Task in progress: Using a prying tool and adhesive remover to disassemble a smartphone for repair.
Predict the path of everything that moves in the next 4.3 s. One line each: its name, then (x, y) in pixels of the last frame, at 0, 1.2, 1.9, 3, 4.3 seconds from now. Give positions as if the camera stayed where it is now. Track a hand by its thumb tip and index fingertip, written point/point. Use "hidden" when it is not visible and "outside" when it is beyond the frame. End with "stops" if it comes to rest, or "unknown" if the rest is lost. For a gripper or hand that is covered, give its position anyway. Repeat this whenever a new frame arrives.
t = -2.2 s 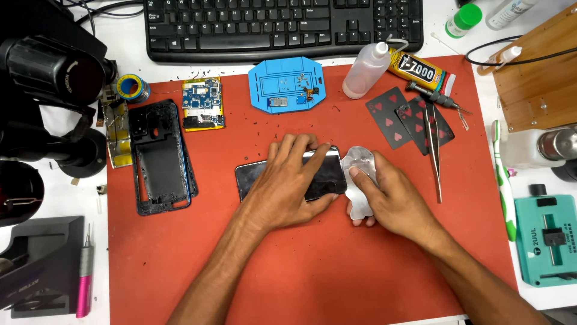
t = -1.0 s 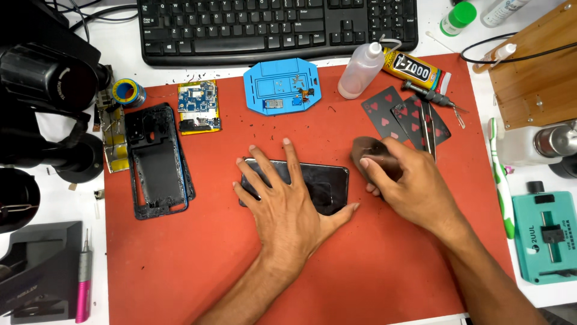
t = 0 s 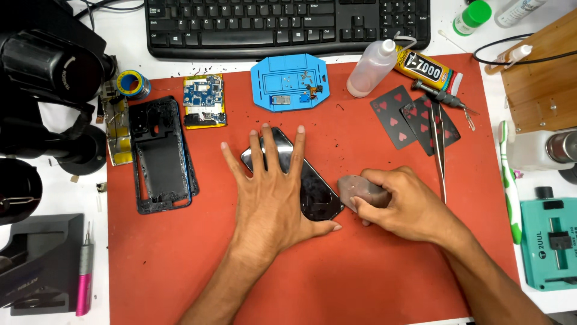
right hand: (359, 202)/(377, 208) (354, 201)/(379, 206) (354, 202)/(382, 206) (350, 198)/(359, 212) (343, 196)/(364, 214)

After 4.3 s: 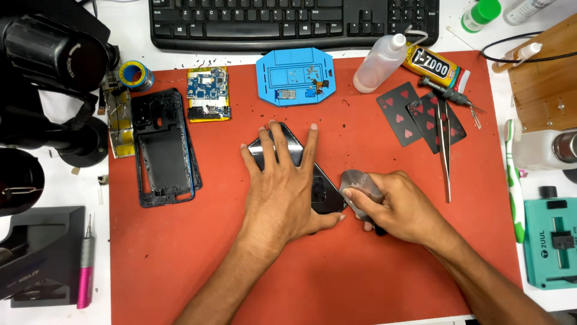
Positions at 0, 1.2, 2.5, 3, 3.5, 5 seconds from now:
translucent plastic squeeze bottle: (380, 64) (380, 64) (380, 63) (388, 71) (399, 133) (402, 151)
left hand: (341, 217)/(312, 126) (340, 216)/(318, 129) (366, 83)/(366, 57) (407, 32)/(423, 32) (400, 107)/(415, 110) (347, 170)/(365, 161)
right hand: (347, 192)/(369, 210) (341, 183)/(356, 203) (387, 85)/(421, 53) (378, 80)/(404, 44) (387, 146)/(401, 110) (423, 159)/(381, 157)

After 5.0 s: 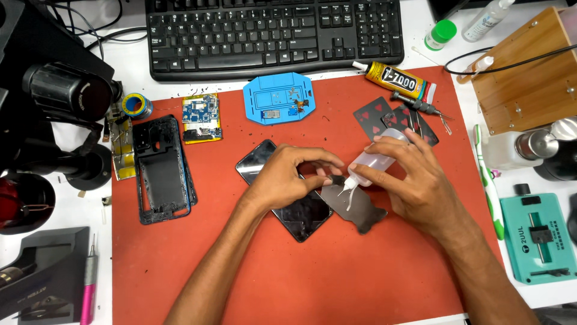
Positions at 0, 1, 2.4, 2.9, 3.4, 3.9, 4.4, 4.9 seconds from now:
translucent plastic squeeze bottle: (377, 159) (378, 158) (378, 156) (376, 159) (373, 164) (366, 179) (369, 182) (369, 182)
left hand: (329, 179)/(343, 169) (326, 182)/(335, 171) (325, 181)/(337, 170) (327, 177)/(338, 171) (334, 170)/(339, 173) (315, 151)/(322, 144) (339, 176)/(339, 180) (333, 164)/(340, 174)
right hand: (395, 165)/(356, 165) (373, 169)/(356, 166) (387, 164)/(361, 161) (384, 166)/(364, 155) (377, 173)/(367, 153) (359, 194)/(363, 159) (361, 195)/(363, 157) (363, 198)/(365, 161)

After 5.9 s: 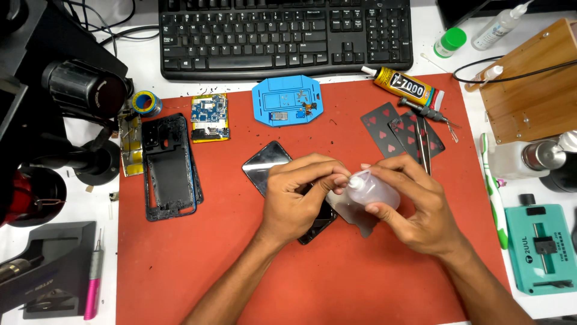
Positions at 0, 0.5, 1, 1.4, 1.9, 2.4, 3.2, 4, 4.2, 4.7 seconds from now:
flat metal prying tool: (354, 208) (354, 208) (354, 208) (354, 208) (354, 208) (354, 208) (358, 208) (356, 215) (355, 211) (345, 214)
translucent plastic squeeze bottle: (373, 191) (369, 190) (359, 194) (358, 195) (360, 187) (365, 80) stops
left hand: (340, 170)/(348, 180) (353, 177)/(353, 172) (373, 205)/(369, 165) (369, 203)/(366, 166) (373, 193)/(372, 158) (373, 86)/(375, 51) (328, 167)/(296, 130) (332, 239)/(296, 155) (324, 249)/(301, 157) (325, 249)/(303, 156)
right hand: (367, 205)/(367, 169) (362, 206)/(367, 168) (362, 198)/(370, 170) (362, 198)/(370, 171) (368, 188)/(373, 162) (368, 93)/(380, 57) (351, 199)/(357, 173) (349, 206)/(356, 214) (342, 208)/(343, 215) (331, 213)/(336, 221)

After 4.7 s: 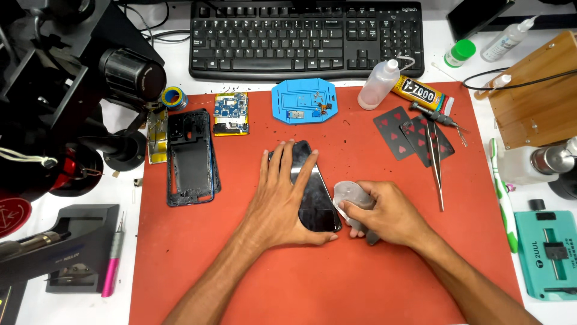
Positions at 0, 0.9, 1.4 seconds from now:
black smartphone screen: (306, 188) (319, 180) (319, 178)
flat metal prying tool: (356, 206) (365, 197) (366, 196)
left hand: (335, 241)/(318, 151) (341, 233)/(340, 143) (340, 231)/(339, 142)
right hand: (342, 208)/(347, 215) (347, 196)/(351, 201) (348, 194)/(352, 199)

